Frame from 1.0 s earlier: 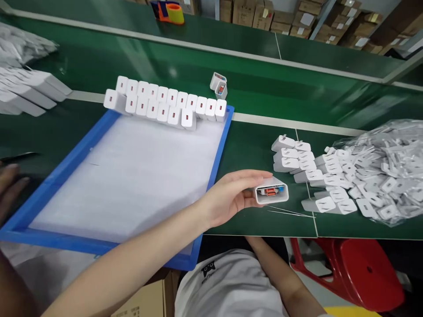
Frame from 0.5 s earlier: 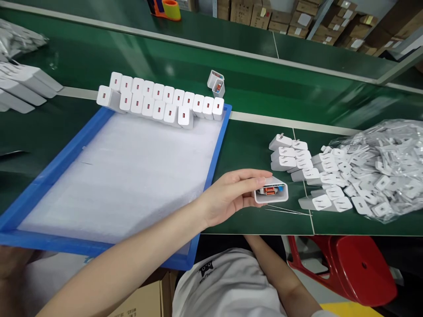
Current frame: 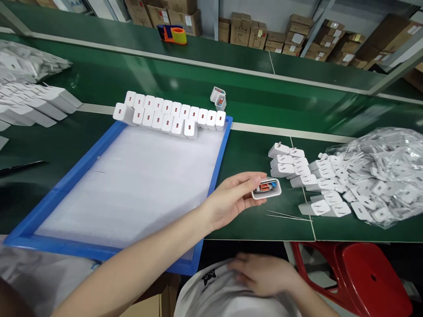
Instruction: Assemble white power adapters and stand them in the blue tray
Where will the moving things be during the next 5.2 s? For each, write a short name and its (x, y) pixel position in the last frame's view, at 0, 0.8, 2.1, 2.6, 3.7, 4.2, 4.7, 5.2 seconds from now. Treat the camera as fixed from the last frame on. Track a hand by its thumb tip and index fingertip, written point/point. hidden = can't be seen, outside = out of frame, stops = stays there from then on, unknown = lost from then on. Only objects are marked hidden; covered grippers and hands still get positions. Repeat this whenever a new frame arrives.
white power adapter body: (266, 188) (279, 212) (268, 196) (262, 196) stops
left hand: (267, 178)/(269, 179) (284, 217)/(276, 187) (273, 202)/(270, 187) (276, 197)/(269, 189) (258, 188)/(270, 184) (260, 189)/(270, 190) (264, 184)/(268, 192) (265, 185)/(268, 192)
right hand: (234, 275)/(227, 265) (279, 227)/(289, 198) (267, 204)/(278, 187) (263, 203)/(272, 188) (261, 202)/(263, 195) (259, 202)/(259, 197) (387, 205)/(389, 197) (345, 182)/(344, 181)

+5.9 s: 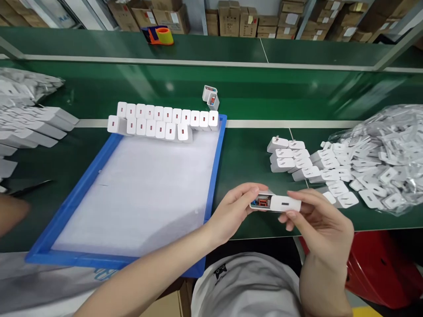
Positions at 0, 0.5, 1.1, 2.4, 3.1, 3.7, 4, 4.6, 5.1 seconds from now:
white power adapter body: (262, 201) (262, 198) (262, 196) (263, 197) (264, 200) (269, 193) (266, 192) (225, 147) (196, 131)
white end cap with USB slot: (285, 203) (262, 201) (264, 200) (264, 204) (265, 210) (269, 195) (266, 193) (226, 149) (194, 129)
left hand: (263, 187)/(269, 192) (256, 183)/(267, 191) (265, 190)/(268, 190) (260, 204)/(271, 188) (261, 208)/(268, 191) (266, 193)/(267, 189) (266, 192)/(268, 189) (220, 149)/(217, 151) (191, 133)/(192, 138)
right hand: (287, 210)/(289, 195) (270, 205)/(265, 192) (266, 205)/(269, 186) (269, 199)/(268, 182) (272, 205)/(270, 188) (283, 189)/(276, 193) (279, 190)/(275, 192) (284, 178)/(281, 169) (281, 189)/(276, 178)

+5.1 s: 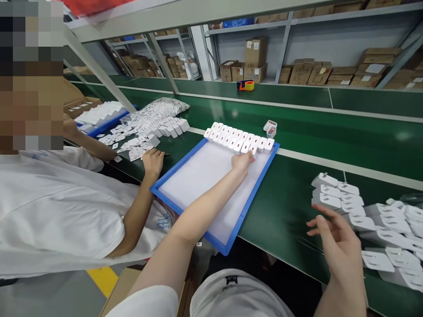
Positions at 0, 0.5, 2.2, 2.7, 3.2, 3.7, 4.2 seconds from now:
white power adapter body: hidden hidden hidden hidden (311, 203) (306, 206) (299, 205)
left hand: (249, 149)/(249, 153) (246, 150)/(246, 152) (290, 197)/(283, 203) (288, 198)/(282, 205) (287, 196)/(292, 192) (305, 213)/(309, 197) (306, 213)/(305, 201)
right hand: (317, 215)/(315, 207) (327, 222)/(323, 214) unknown

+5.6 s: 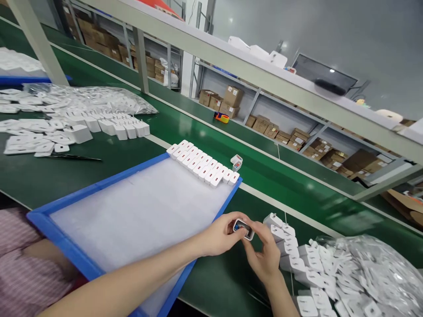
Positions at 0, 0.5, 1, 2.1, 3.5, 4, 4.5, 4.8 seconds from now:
white power adapter body: (243, 230) (250, 231) (250, 231) (249, 228) (249, 231) (246, 230) (250, 235) (247, 233)
white end cap with USB slot: hidden hidden hidden hidden (353, 291) (249, 227) (251, 235) (248, 233)
left hand: (251, 230)/(251, 225) (252, 224)/(254, 223) (251, 224)/(253, 223) (248, 217)/(249, 223) (245, 221)/(249, 228) stops
right hand: (248, 234)/(252, 225) (252, 238)/(253, 235) (249, 238)/(250, 228) (350, 287)/(351, 268) (352, 295)/(352, 295) (255, 238)/(249, 227) (252, 243)/(252, 229) (252, 242)/(254, 230)

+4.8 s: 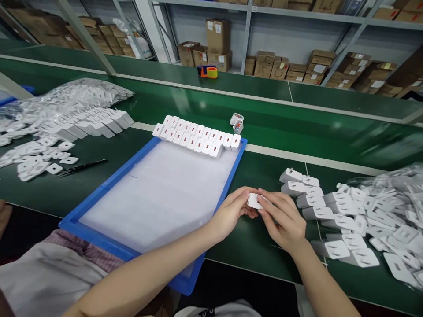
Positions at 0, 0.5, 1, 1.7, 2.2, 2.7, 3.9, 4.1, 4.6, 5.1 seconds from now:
white power adapter body: (256, 202) (258, 203) (258, 197) (258, 199) (259, 198) (258, 199) (265, 198) (265, 201) (264, 199) (262, 197)
white end cap with USB slot: (256, 201) (259, 202) (258, 200) (258, 200) (258, 200) (258, 201) (264, 211) (264, 215) (263, 210) (262, 200)
left hand: (253, 189)/(260, 196) (257, 193)/(263, 194) (254, 192)/(260, 191) (251, 190)/(260, 190) (252, 193)/(261, 193) (253, 194)/(262, 195) (260, 214)/(269, 185) (259, 217)/(269, 187) (261, 213)/(268, 186) (257, 195)/(259, 188)
right hand: (264, 208)/(259, 201) (263, 208)/(260, 197) (264, 201)/(260, 189) (266, 199)/(264, 194) (265, 200)/(263, 195) (264, 200)/(263, 197) (269, 214)/(277, 200) (267, 220)/(279, 192) (266, 214)/(274, 189) (270, 202)/(268, 189)

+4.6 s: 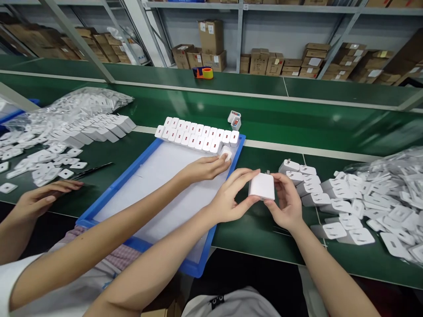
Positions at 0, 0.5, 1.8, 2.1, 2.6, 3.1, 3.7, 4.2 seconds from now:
white end cap with USB slot: (262, 196) (261, 188) (259, 187) (259, 187) (259, 187) (259, 188) (260, 191) (262, 194)
silver metal tweezers: (284, 232) (284, 232) (284, 232) (284, 232) (284, 232) (284, 232) (294, 234) (274, 245)
left hand: (260, 198)/(264, 173) (256, 183)/(257, 177) (254, 180)/(255, 177) (254, 181)/(256, 178) (253, 181)/(254, 177) (257, 186)/(257, 179) (257, 187)/(261, 182) (260, 193)/(264, 181)
right hand: (264, 200)/(271, 177) (267, 188)/(265, 178) (265, 186)/(263, 179) (265, 186)/(263, 179) (265, 185)/(261, 179) (266, 184)/(257, 180) (297, 242)/(292, 232) (272, 231)/(267, 220)

